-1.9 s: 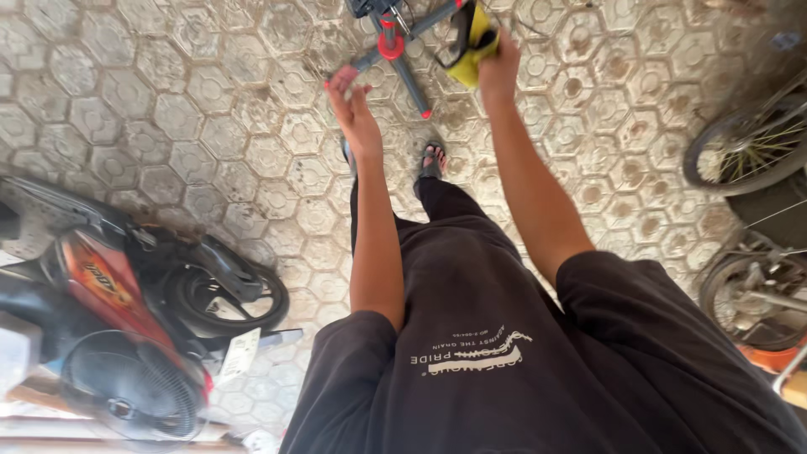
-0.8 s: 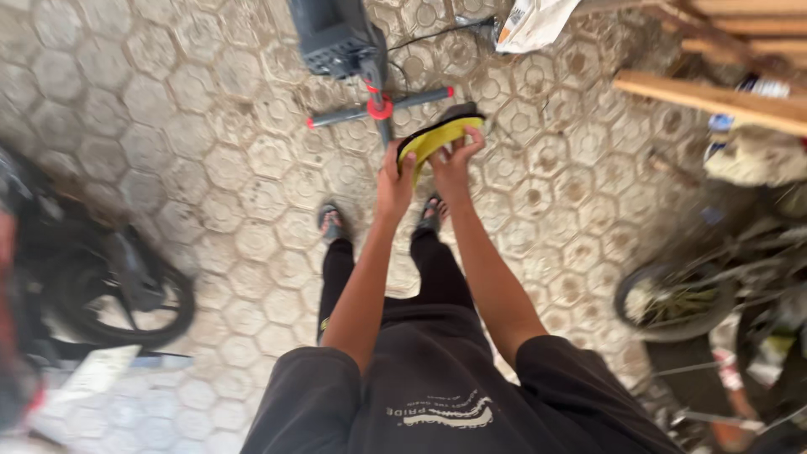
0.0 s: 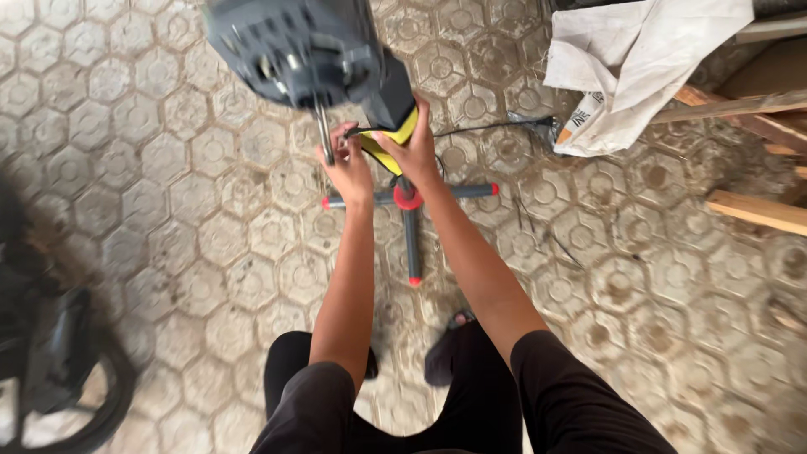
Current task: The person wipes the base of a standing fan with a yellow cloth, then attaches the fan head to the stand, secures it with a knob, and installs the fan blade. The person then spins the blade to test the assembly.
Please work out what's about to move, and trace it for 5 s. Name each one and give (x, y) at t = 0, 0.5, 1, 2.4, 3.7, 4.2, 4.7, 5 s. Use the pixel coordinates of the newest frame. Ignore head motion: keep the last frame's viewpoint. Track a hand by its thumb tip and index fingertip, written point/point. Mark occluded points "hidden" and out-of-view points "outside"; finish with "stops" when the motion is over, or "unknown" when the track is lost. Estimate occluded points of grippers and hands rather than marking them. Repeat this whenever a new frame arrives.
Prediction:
yellow and grey cloth: (390, 139) (375, 106) (403, 151) (401, 162) (405, 194) (393, 172) (374, 138) (371, 163)
left hand: (355, 139)/(350, 130) (391, 160)/(363, 120) (411, 191)/(384, 157) (378, 193)/(377, 174) (346, 183)/(361, 174) (307, 182)/(323, 163) (293, 181)/(310, 163) (304, 176)/(322, 159)
right hand: (375, 132)/(409, 89) (375, 40)/(393, 38) (391, 142)/(419, 117) (390, 158)/(413, 149) (412, 174)/(425, 179) unknown

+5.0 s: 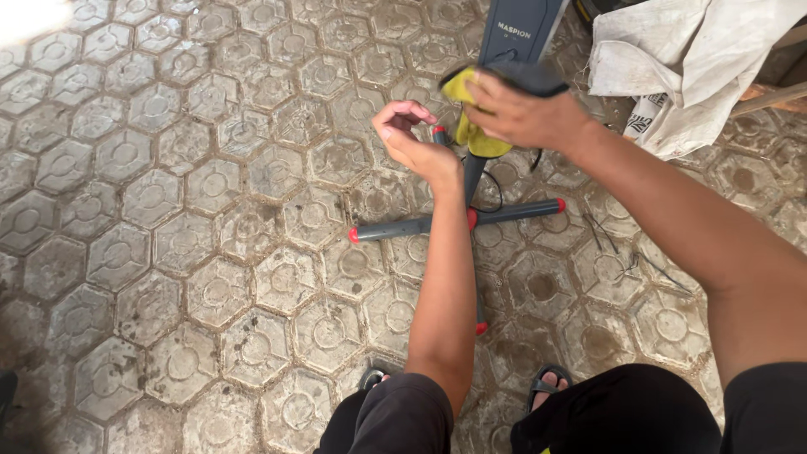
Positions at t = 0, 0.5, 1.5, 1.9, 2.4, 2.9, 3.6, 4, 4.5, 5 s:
yellow and grey cloth: (485, 107) (485, 101) (496, 109) (492, 100) (472, 129) (528, 33) (502, 80) (515, 37) (506, 76) (494, 41)
left hand: (382, 129)/(406, 108) (396, 126)/(421, 105) (489, 143)/(465, 100) (503, 144)/(471, 102) (516, 159)/(482, 123) (525, 68)/(511, 26) (455, 123)/(443, 101) (401, 111)/(406, 86) (398, 91)/(405, 69) (410, 81)/(412, 67)
right hand: (479, 112)/(464, 91) (464, 117)/(467, 106) (479, 99)/(481, 87) (487, 107)/(484, 94) (494, 146)/(491, 138) (523, 36)/outside (492, 58)/(570, 14) (477, 30)/outside (514, 37)/(580, 3) (529, 47)/(534, 37)

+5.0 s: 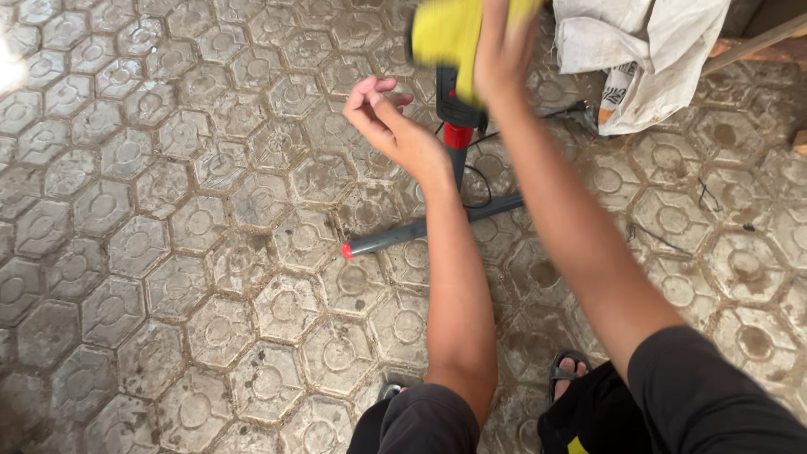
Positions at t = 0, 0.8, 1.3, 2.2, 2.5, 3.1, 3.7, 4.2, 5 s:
yellow and grey cloth: (456, 35) (439, 79) (443, 114) (460, 61) (484, 153) (496, 38) (459, 161) (442, 164) (443, 184)
left hand: (377, 93)/(377, 78) (370, 100)/(370, 87) (353, 105)/(352, 91) (376, 92)/(379, 77) (393, 87)/(398, 76) (411, 91)/(419, 72) (399, 165)/(410, 151) (435, 192)/(428, 171) (434, 188)/(434, 175)
right hand: (493, 36)/(497, 25) (451, 69)/(448, 44) (433, 107)/(430, 92) (486, 43)/(536, 15) (502, 116)/(502, 112) (489, 12)/outside (436, 160)/(462, 143) (435, 168)/(467, 139) (434, 188)/(452, 166)

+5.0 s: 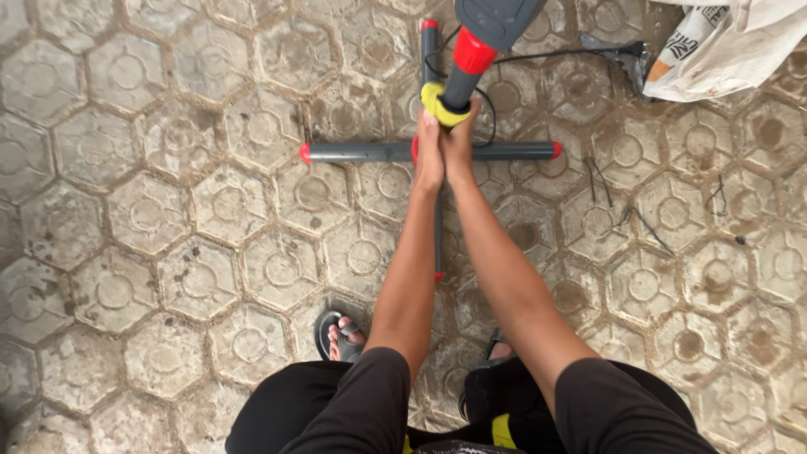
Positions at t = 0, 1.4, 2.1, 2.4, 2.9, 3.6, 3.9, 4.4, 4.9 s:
yellow and grey cloth: (443, 108) (464, 81) (443, 129) (471, 74) (473, 66) (471, 91) (461, 77) (432, 128) (436, 108)
left hand: (430, 113)/(436, 93) (446, 85)/(453, 56) (412, 119)/(422, 114) (449, 105)/(442, 73) (449, 59)/(460, 32) (433, 87)/(450, 66) (433, 71)/(456, 54) (423, 124)/(433, 113) (422, 112)/(438, 100)
right hand: (430, 111)/(460, 87) (450, 82)/(458, 57) (458, 148)/(462, 141) (471, 102)/(496, 66) (469, 74)/(484, 50) (460, 103)/(492, 82) (458, 80)/(490, 49) (430, 136)/(445, 126) (445, 129)/(450, 118)

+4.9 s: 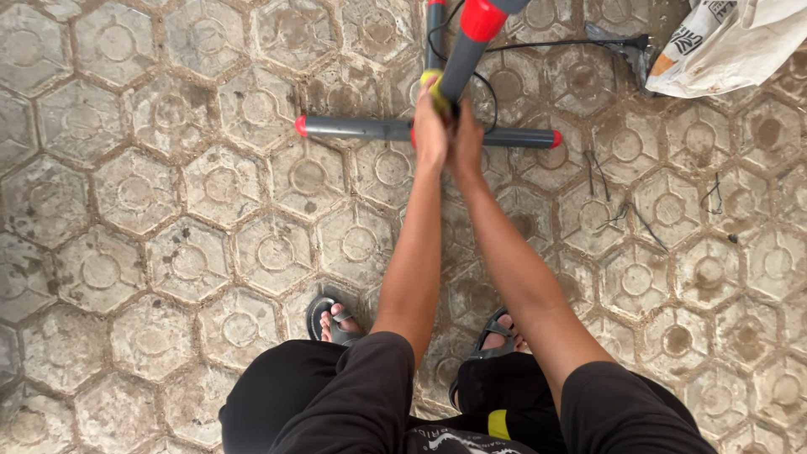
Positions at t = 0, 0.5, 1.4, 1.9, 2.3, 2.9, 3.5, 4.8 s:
yellow and grey cloth: (438, 93) (446, 149) (437, 104) (434, 122) (417, 105) hidden hidden hidden
left hand: (423, 98)/(439, 86) (435, 135)/(430, 135) (428, 111)/(432, 93) (422, 137)/(420, 117) (403, 128)/(408, 100) unknown
right hand: (446, 115)/(451, 104) (454, 136)/(463, 142) (442, 116)/(458, 103) (450, 129)/(463, 123) (427, 122)/(437, 109) unknown

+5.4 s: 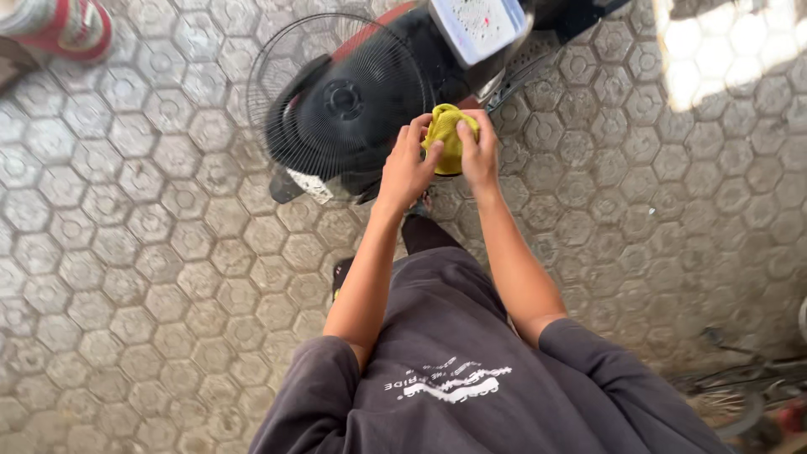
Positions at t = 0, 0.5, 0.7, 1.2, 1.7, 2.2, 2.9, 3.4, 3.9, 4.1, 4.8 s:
yellow and grey cloth: (448, 136) (505, 78) (529, 54) outside outside outside outside (537, 145) (520, 335) (484, 305) (497, 253)
small dark fan knob: hidden hidden hidden hidden hidden outside outside (477, 209) (510, 347) (503, 315) hidden
left hand: (437, 142)/(429, 115) (466, 56)/(460, 33) (488, 26)/(484, 8) (484, 7)/outside outside outside outside (483, 221)/(479, 214) (509, 347)/(496, 343) (506, 320)/(494, 322) (477, 287)/(478, 268)
right hand: (463, 120)/(458, 112) (525, 61)/(515, 61) (546, 18)/(539, 33) outside outside outside outside (527, 132)/(542, 116) (517, 342)/(494, 335) (466, 311)/(459, 302) (478, 270)/(488, 263)

